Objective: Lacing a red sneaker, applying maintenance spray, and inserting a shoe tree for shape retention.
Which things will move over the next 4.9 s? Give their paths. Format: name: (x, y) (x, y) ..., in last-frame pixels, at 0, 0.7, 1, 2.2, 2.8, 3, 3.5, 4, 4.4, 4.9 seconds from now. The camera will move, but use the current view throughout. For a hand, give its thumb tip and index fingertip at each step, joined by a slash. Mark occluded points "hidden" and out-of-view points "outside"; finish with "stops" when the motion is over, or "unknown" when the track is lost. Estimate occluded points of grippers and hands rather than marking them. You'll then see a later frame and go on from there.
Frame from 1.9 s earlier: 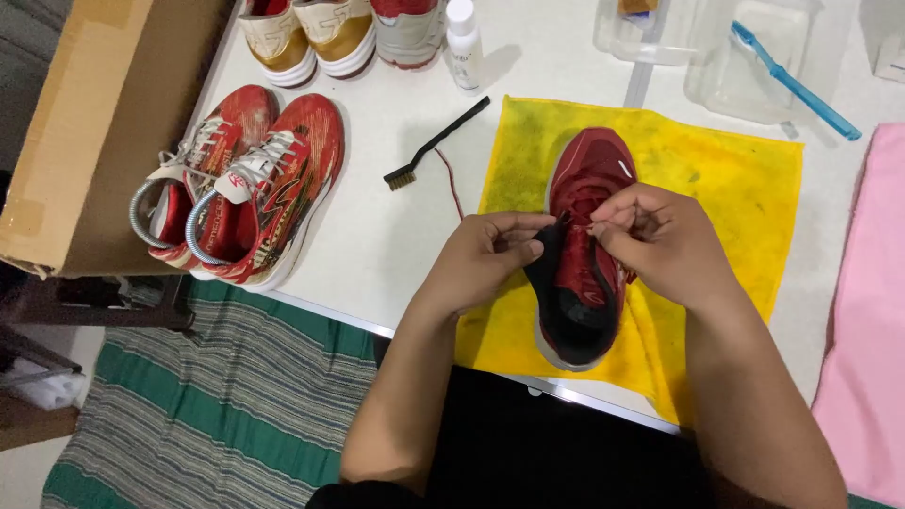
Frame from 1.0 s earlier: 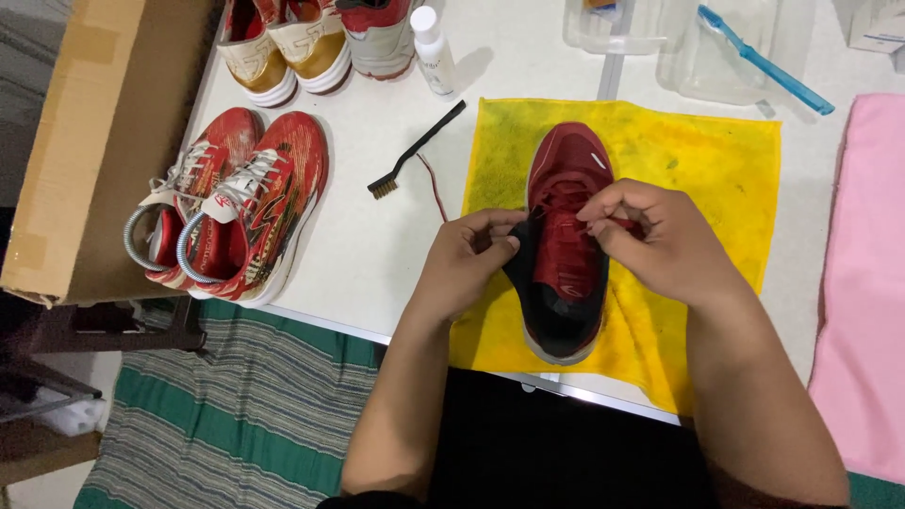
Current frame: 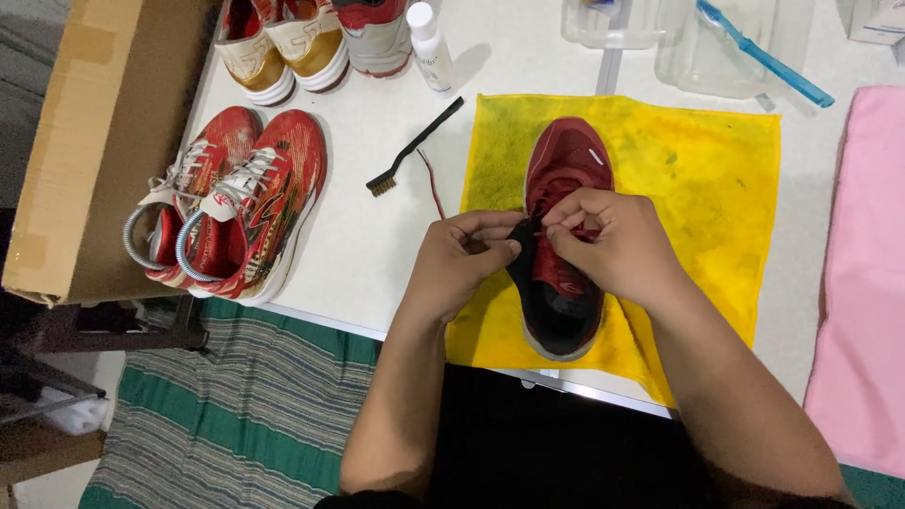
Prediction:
right hand: (553, 232)/(550, 222) (574, 225)/(568, 213) (554, 237)/(551, 223) (550, 238)/(544, 229) (545, 237)/(550, 231) (552, 251)/(552, 236) (555, 240)/(550, 230) (547, 242)/(541, 236) stops

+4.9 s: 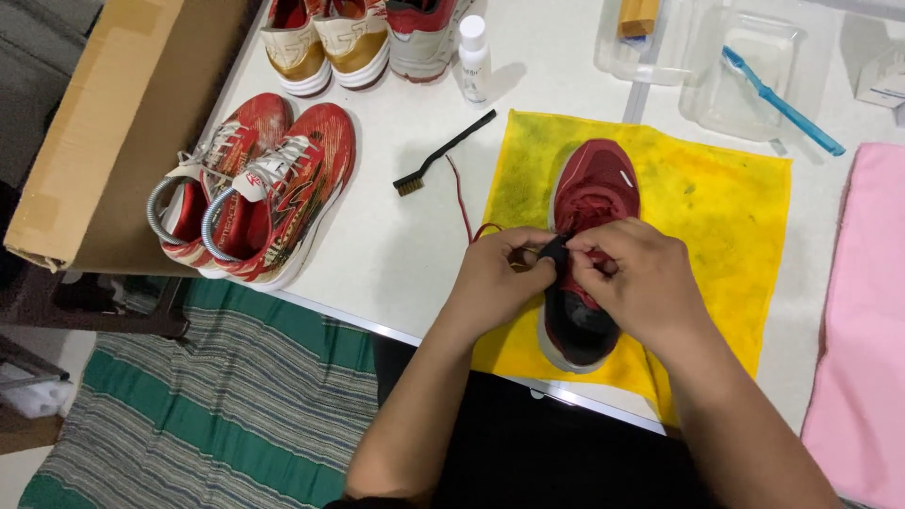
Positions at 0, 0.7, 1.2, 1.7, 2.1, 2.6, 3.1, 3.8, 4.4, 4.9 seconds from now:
red shoelace: (584, 223) (582, 223) (591, 225) (587, 239) (589, 240) (587, 238) (568, 246) (567, 244) (567, 235) (561, 241)
left hand: (552, 267)/(554, 243) (556, 266)/(576, 241) (575, 249)/(579, 244) (531, 248)/(536, 252) (559, 252)/(560, 252) (542, 247)/(545, 273) (408, 325)/(418, 345) (438, 272)/(454, 252) (287, 235)/(311, 248) outside
right hand: (577, 253)/(574, 248) (559, 251)/(564, 253) (599, 256)/(595, 231) (660, 249)/(654, 236) (601, 300)/(631, 271) (618, 301)/(641, 276) (629, 301)/(645, 284) (616, 293)/(636, 280) stops

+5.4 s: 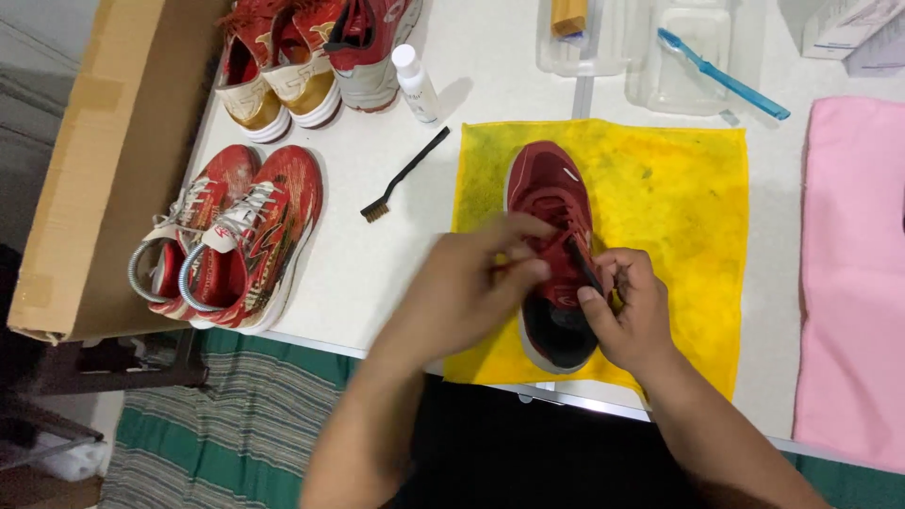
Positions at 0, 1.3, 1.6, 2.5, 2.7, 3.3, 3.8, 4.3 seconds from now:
left hand: (534, 263)/(539, 243) (578, 259)/(582, 260) (562, 256)/(570, 249) (578, 248)/(566, 254) (580, 243)/(565, 254) (575, 247)/(570, 253) (555, 241)/(564, 248) (547, 242)/(551, 245)
right hand: (587, 287)/(600, 263) (603, 279)/(603, 255) (606, 279)/(606, 255) (596, 281)/(599, 279) (592, 278)/(596, 280) (591, 277)/(596, 281) (579, 279)/(580, 279) (584, 257)/(580, 230)

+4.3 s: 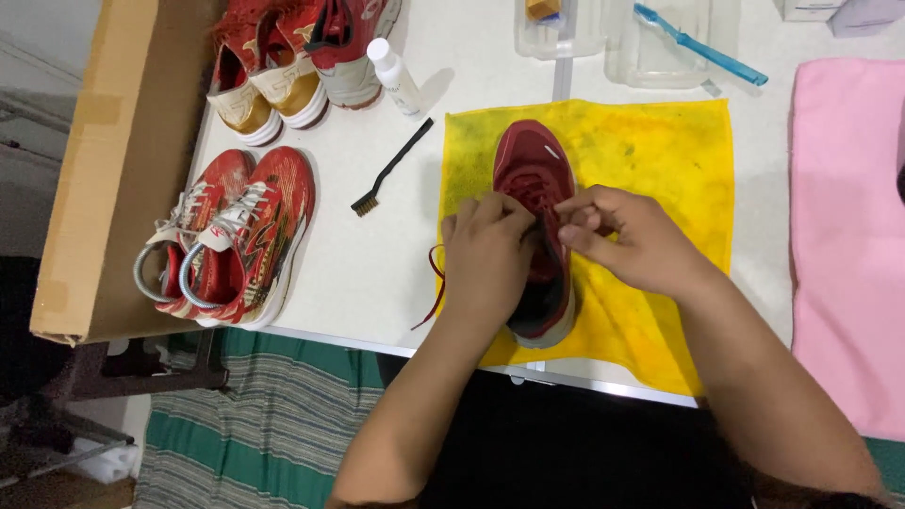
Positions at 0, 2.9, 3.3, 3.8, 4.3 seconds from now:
left hand: (528, 227)/(532, 229) (261, 217)/(276, 200) (324, 204)/(315, 187) (457, 179)/(460, 160) (516, 234)/(516, 227)
right hand: (564, 239)/(560, 213) (674, 155)/(678, 152) (601, 199)/(604, 185) (591, 205)/(587, 199) (575, 220)/(572, 212)

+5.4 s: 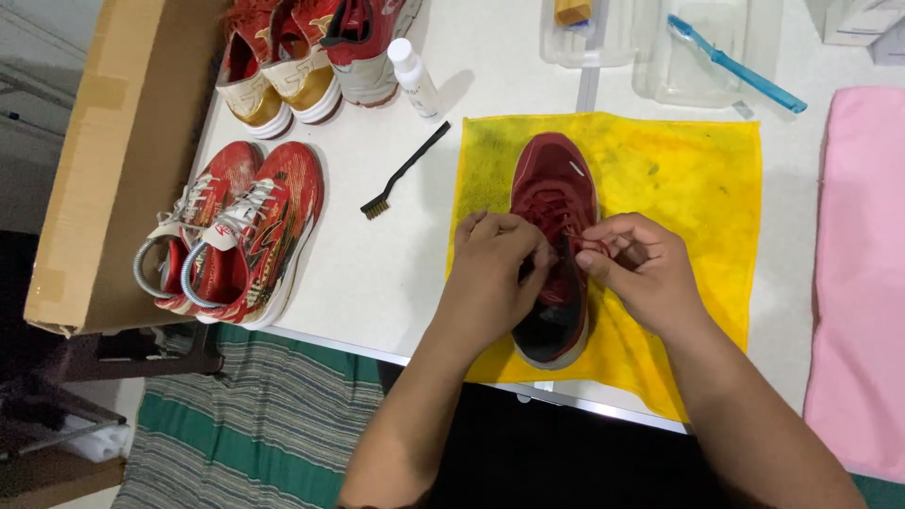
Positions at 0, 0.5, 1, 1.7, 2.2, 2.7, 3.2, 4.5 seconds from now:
red shoelace: (554, 222) (552, 222) (556, 221) (556, 218) (556, 218) (555, 221) (546, 220) (536, 217)
left hand: (542, 259)/(539, 265) (540, 255)/(526, 268) (547, 251)/(533, 270) (546, 259)/(537, 273) (545, 262)/(541, 273) (550, 259)/(541, 274) (561, 259)/(546, 278) (550, 261)/(560, 258)
right hand: (575, 257)/(584, 237) (574, 260)/(585, 237) (574, 259)/(583, 237) (573, 261)/(580, 239) (574, 261)/(582, 237) (569, 287)/(575, 247) (592, 277)/(590, 245) (586, 262)/(585, 245)

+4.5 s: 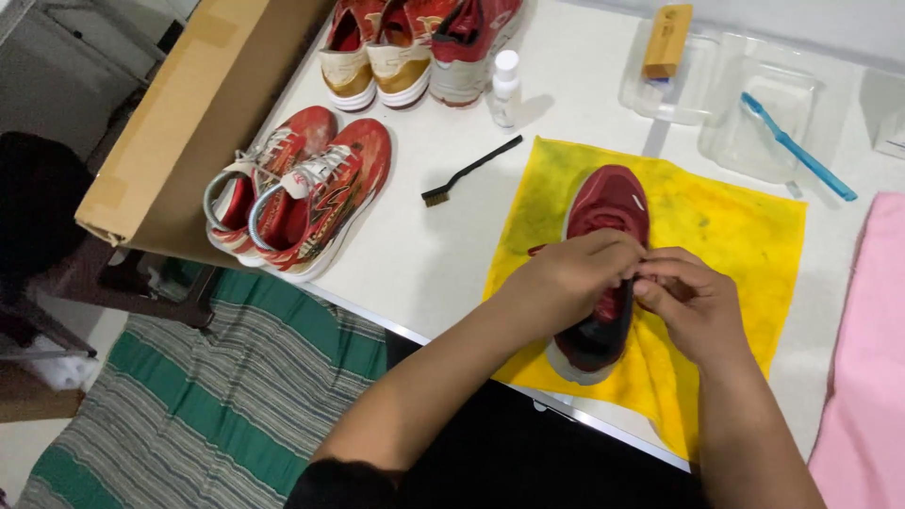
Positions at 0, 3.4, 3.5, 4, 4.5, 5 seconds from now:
red shoelace: (605, 233) (634, 262) (624, 258) (609, 244) stops
left hand: (619, 272)/(632, 270) (596, 294)/(586, 251) (583, 281)/(585, 253) (571, 279)/(581, 252) (568, 284)/(581, 253) (575, 285)/(591, 247)
right hand: (635, 288)/(638, 272) (867, 158)/(866, 181) (694, 218)/(692, 223) (584, 290)/(583, 283) (588, 284)/(587, 271) (588, 281)/(585, 273)

